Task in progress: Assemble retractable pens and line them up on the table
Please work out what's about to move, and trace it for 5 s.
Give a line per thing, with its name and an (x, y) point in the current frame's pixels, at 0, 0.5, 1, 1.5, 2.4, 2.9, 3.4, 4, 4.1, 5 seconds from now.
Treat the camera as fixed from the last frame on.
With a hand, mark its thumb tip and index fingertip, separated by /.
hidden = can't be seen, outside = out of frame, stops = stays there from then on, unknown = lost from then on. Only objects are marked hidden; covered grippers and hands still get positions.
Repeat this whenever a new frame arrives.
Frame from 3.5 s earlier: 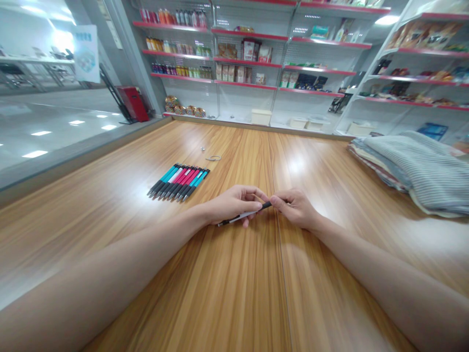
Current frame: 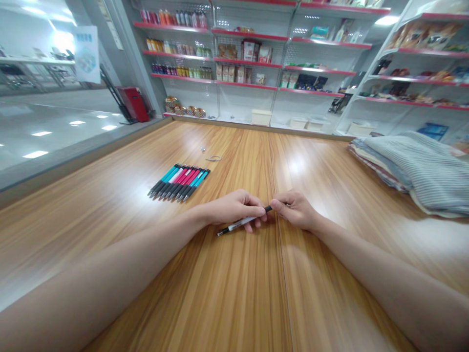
white pen with black grip: (245, 221) (246, 223) (247, 225) (261, 210) (247, 220) (261, 208) (252, 187) (250, 199) (249, 199) (245, 198)
left hand: (270, 213)/(267, 222) (269, 211)/(268, 223) (269, 218)/(263, 225) (273, 219)/(263, 214) (274, 212)/(265, 217) (271, 213)/(264, 212) (246, 171)/(251, 177) (256, 183)/(253, 174) (257, 183)/(252, 175) (254, 180)/(246, 173)
right hand: (271, 204)/(281, 217) (271, 203)/(278, 218) (270, 204)/(282, 219) (271, 202)/(286, 214) (270, 202)/(285, 215) (271, 200)/(285, 215) (266, 209)/(282, 220) (265, 213)/(274, 222) stops

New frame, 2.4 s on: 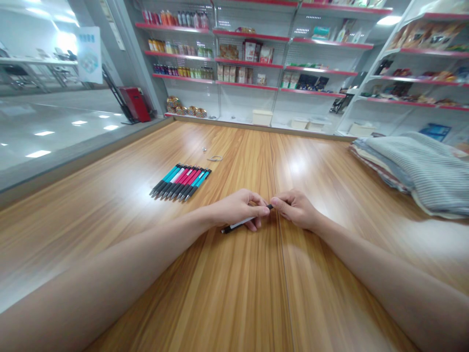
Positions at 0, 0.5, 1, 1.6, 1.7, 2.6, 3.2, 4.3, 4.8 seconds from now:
white pen with black grip: (248, 220) (263, 208) (254, 187) (251, 198) (250, 199) (246, 198) (241, 191) (265, 194) (283, 190)
left hand: (275, 212)/(266, 217) (272, 213)/(265, 212) (247, 171)/(252, 177) (258, 183)/(254, 174) (258, 183)/(254, 175) (255, 180)/(247, 173) (242, 174)/(240, 175) (255, 187)/(255, 189) (260, 193)/(263, 192)
right hand: (272, 202)/(286, 215) (272, 200)/(286, 215) (267, 209)/(283, 220) (266, 213)/(275, 223) (266, 213)/(275, 223) (265, 212)/(273, 222) (266, 212)/(273, 222) (267, 205)/(260, 198) (282, 184)/(281, 189)

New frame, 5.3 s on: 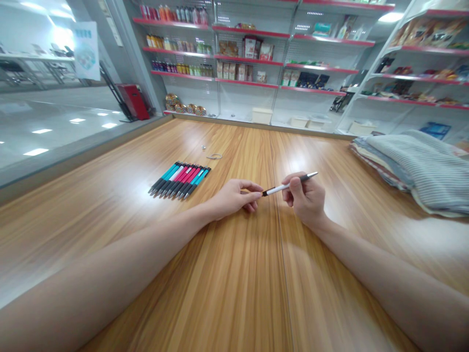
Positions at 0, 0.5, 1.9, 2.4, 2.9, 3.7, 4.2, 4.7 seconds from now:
white pen with black grip: (289, 185) (284, 187) (272, 195) (272, 195) (273, 194) (280, 188) (244, 195) (244, 198)
left hand: (265, 195)/(264, 194) (238, 164)/(263, 182) (240, 166)/(266, 184) (241, 166)/(266, 184) (240, 166)/(266, 184) (257, 190)/(262, 189) (248, 178)/(250, 179) (251, 181)/(251, 181)
right hand: (294, 179)/(285, 185) (286, 187)/(279, 186) (277, 194)/(270, 194) (277, 193)/(271, 195) (276, 192)/(270, 195) (280, 189)/(274, 186) (268, 207)/(259, 182) (268, 205)/(257, 193)

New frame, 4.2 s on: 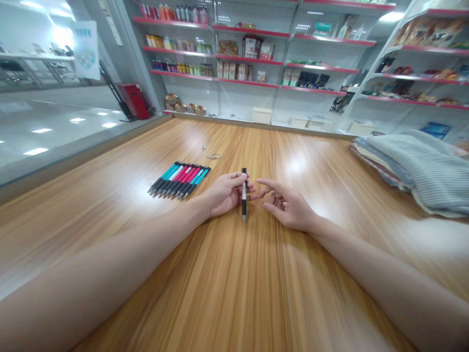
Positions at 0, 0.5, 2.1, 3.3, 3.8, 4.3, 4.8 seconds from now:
white pen with black grip: (244, 195) (244, 198) (156, 174) hidden hidden hidden hidden
left hand: (248, 178)/(250, 179) (251, 180)/(251, 181) (169, 170)/(167, 165) (190, 154)/(174, 155) (207, 170)/(190, 164) stops
right hand: (268, 206)/(259, 182) (268, 204)/(257, 192) (267, 203)/(257, 196) stops

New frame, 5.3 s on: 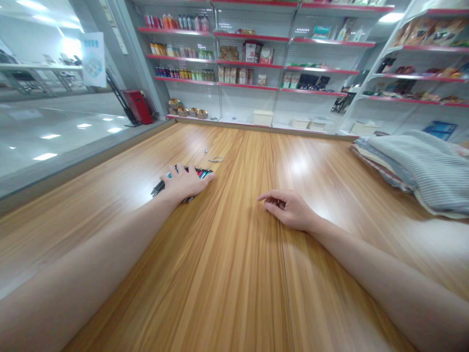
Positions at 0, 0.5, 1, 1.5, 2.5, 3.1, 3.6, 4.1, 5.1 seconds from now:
teal pen with black grip: (209, 174) (209, 174) (209, 174) (209, 174) (209, 174) (204, 184) (204, 184) (208, 165) (149, 176)
left hand: (211, 174)/(193, 169) (208, 172)/(193, 166) (203, 171)/(194, 167) (203, 171)/(195, 168) (205, 171)/(199, 171) (212, 179)/(204, 178) (211, 178)/(205, 179) (217, 162)/(215, 154) (168, 168)/(159, 164)

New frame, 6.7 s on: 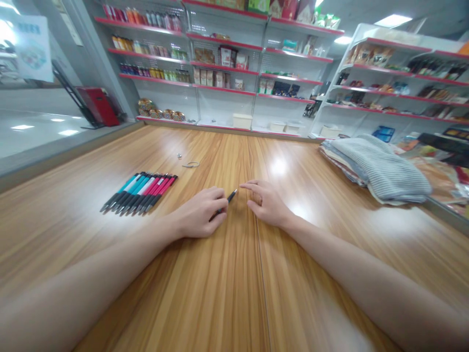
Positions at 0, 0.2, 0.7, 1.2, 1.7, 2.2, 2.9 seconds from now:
teal pen with black grip: (223, 205) (226, 200) (229, 202) (229, 202) (229, 214) (237, 215) (234, 226)
left hand: (224, 214)/(226, 214) (218, 202)/(229, 197) (222, 203)/(232, 199) (224, 204)/(229, 205) (229, 213)/(233, 212) (236, 217)/(230, 221) (236, 226)/(232, 227)
right hand: (251, 201)/(241, 188) (249, 204)/(238, 190) (247, 202)/(243, 203) (247, 200)/(249, 209) (251, 212)/(251, 217) (253, 219)/(259, 225) (247, 228)/(253, 232)

